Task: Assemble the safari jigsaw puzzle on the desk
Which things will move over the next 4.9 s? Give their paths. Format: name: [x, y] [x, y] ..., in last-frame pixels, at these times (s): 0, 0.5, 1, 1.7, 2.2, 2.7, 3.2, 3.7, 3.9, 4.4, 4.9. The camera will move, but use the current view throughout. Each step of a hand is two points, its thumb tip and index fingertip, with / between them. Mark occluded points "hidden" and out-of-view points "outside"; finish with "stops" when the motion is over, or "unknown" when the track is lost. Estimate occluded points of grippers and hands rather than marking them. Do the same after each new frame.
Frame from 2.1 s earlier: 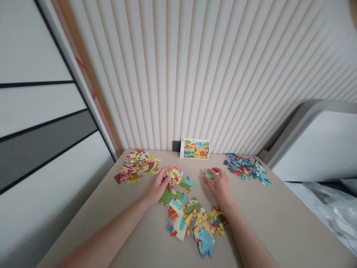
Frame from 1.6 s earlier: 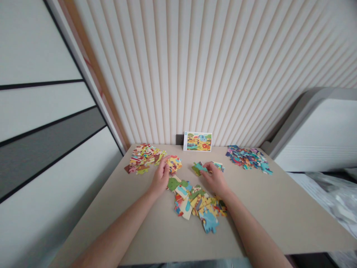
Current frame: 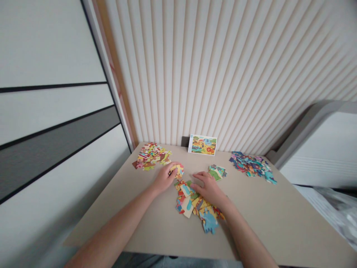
stack of colorful puzzle pieces: [178, 170] [179, 171] [179, 171] [179, 171] [180, 172] [182, 173] [180, 167] [184, 172] [185, 173] [186, 173] [182, 171]
white, teal and green puzzle piece: [187, 188] [192, 188] [205, 175] [211, 174] hidden hidden hidden hidden hidden hidden hidden
tree-patterned puzzle piece: [224, 204] [224, 204] [224, 204] [224, 205] [204, 169] [214, 173] stops
red and yellow lion puzzle piece: hidden hidden [182, 187] [182, 187] [182, 187] [182, 187] [182, 187] [185, 186] [185, 187] [185, 179] [181, 172]
left hand: [177, 169]/[180, 164] [178, 170]/[182, 166] [178, 170]/[182, 166] [179, 171]/[182, 167] [180, 172]/[183, 167] [181, 173]/[185, 170] [180, 171]/[182, 163] [183, 174]/[185, 172] [184, 177]/[186, 174] [185, 180]/[188, 172] [178, 170]/[183, 167]
right hand: [193, 184]/[192, 176] [195, 189]/[195, 180] [209, 173]/[208, 171] [230, 213]/[227, 198] [210, 173]/[207, 163] [223, 170]/[225, 165] [191, 190]/[191, 181] [196, 184]/[197, 184] [194, 186]/[195, 184] [192, 190]/[192, 185] [190, 211]/[187, 199]

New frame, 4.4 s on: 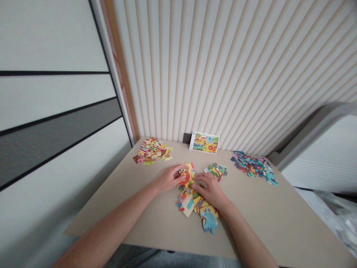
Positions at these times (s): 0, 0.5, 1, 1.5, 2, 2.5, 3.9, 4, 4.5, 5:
red and yellow lion puzzle piece: [186, 176] [182, 169] [184, 172] [184, 170] [183, 169] [181, 176] hidden hidden hidden hidden
cream, blue and pink puzzle piece: [187, 205] [186, 204] [190, 191] [208, 170] [212, 172] [212, 172] hidden hidden hidden hidden
yellow puzzle piece: hidden hidden hidden [190, 190] [190, 191] [191, 179] [183, 172] stops
dark green and cream puzzle piece: hidden hidden hidden hidden hidden hidden hidden hidden [206, 186] [225, 172]
left hand: [186, 177]/[189, 169] [180, 167]/[184, 164] [183, 170]/[186, 172] [182, 169]/[183, 158] [181, 168]/[183, 159] [188, 181]/[189, 174] [182, 172]/[186, 166] [182, 172]/[187, 166] [183, 172]/[187, 170] [183, 172]/[187, 171]
right hand: [193, 187]/[193, 183] [190, 208]/[187, 196] [194, 187]/[191, 189] [212, 170]/[209, 173] [192, 194]/[192, 185] [197, 181]/[195, 177] [204, 189]/[204, 185] [204, 193]/[204, 188] [210, 179]/[208, 181] [221, 171]/[226, 164]

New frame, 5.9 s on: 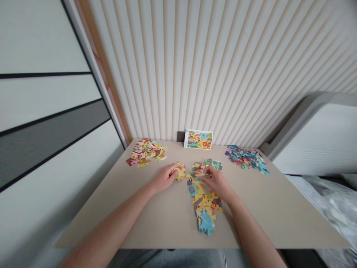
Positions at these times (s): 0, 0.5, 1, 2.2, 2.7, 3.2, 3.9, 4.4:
teal, gray and yellow puzzle piece: [194, 190] [194, 190] [194, 190] [197, 191] [205, 171] [195, 173] [175, 169] [175, 166]
light blue elephant puzzle piece: [206, 222] [206, 222] [206, 222] [206, 222] [206, 222] [206, 222] [206, 222] [197, 192]
left hand: [178, 171]/[183, 169] [178, 171]/[183, 169] [178, 171]/[183, 169] [174, 169]/[174, 161] [183, 176]/[188, 173] [187, 180]/[190, 167] [171, 165]/[173, 159] [188, 186]/[191, 182]
right hand: [201, 176]/[203, 174] [195, 179]/[195, 175] [198, 182]/[196, 180] [203, 192]/[202, 187] [210, 168]/[209, 168] [204, 173]/[201, 170] [201, 216]/[194, 197] [197, 187]/[199, 187]

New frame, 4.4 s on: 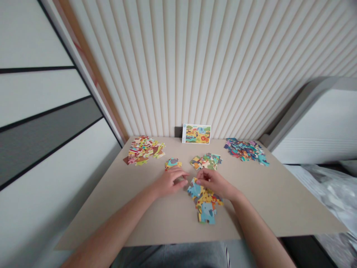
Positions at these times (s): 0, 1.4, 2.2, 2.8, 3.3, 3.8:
light blue elephant puzzle piece: [195, 189] [173, 163] [172, 161] hidden hidden hidden
light blue and yellow puzzle piece: [207, 213] [202, 199] [187, 178] [174, 165] stops
orange and yellow edge puzzle piece: hidden [207, 209] [207, 209] [206, 205] [194, 180] [207, 165]
left hand: [187, 182]/[190, 178] [167, 163]/[172, 156] [183, 182]/[188, 171] [169, 161]/[169, 157] [191, 190]/[191, 181] [190, 184]/[189, 179]
right hand: [197, 183]/[198, 182] [200, 192]/[202, 190] [194, 178]/[191, 170] [204, 201]/[202, 193] [198, 175]/[198, 172] [212, 160]/[215, 155]

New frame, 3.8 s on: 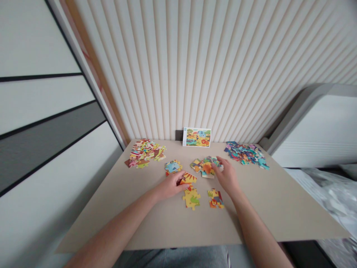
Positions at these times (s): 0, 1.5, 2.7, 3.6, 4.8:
stack of colorful puzzle pieces: [173, 168] [173, 168] [173, 168] [173, 168] [183, 159]
light blue and yellow puzzle piece: [173, 167] [173, 167] [173, 167] [173, 167] [183, 157]
yellow puzzle piece with green plant: [192, 198] [192, 190] [198, 164] [200, 156] [200, 156]
orange, red and blue puzzle piece: [216, 199] [214, 197] [210, 169] hidden hidden
left hand: [191, 187]/[189, 182] [190, 203]/[196, 178] [208, 180]/[205, 163] [195, 173]/[199, 161] [181, 163]/[182, 154]
right hand: [213, 163]/[215, 158] [214, 199]/[212, 191] [215, 162]/[219, 156] [212, 158]/[215, 152] [208, 164]/[208, 154]

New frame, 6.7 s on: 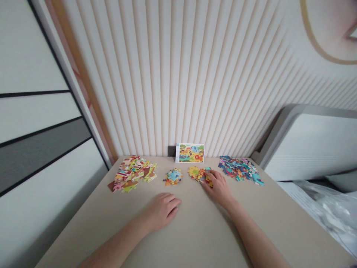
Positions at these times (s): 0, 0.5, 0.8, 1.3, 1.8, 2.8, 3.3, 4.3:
orange and yellow edge puzzle piece: hidden hidden hidden hidden hidden [211, 178] [210, 178] [201, 177]
orange, red and blue puzzle piece: [206, 177] [208, 180] [208, 179] [208, 178] [189, 188] stops
left hand: [178, 208]/[181, 206] [177, 209]/[181, 207] [177, 208]/[181, 207] [177, 208]/[180, 206] [176, 200]/[179, 198] [182, 211]/[189, 196] [181, 213]/[188, 199] [181, 210]/[186, 191]
right hand: [205, 182]/[204, 173] [205, 182]/[204, 174] [206, 181]/[205, 172] [206, 180]/[206, 172] [201, 186]/[196, 176] [211, 181]/[211, 172] [216, 174]/[215, 167] [202, 183]/[202, 173]

